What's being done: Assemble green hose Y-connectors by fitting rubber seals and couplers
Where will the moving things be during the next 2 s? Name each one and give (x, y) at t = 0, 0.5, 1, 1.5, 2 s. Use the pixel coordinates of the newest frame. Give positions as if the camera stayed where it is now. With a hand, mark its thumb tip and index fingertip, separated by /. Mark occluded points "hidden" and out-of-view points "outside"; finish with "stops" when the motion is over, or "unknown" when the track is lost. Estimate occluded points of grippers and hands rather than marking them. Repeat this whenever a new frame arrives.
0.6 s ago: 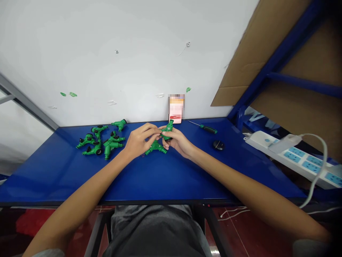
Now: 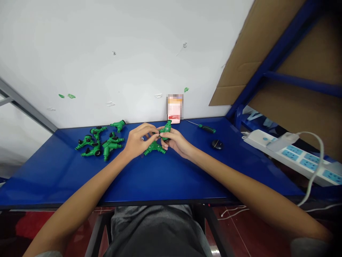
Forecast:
right hand: (159, 135)/(158, 131) (160, 135)/(159, 131) (159, 139)/(159, 130) (158, 137)/(158, 129) (159, 138)/(165, 117)

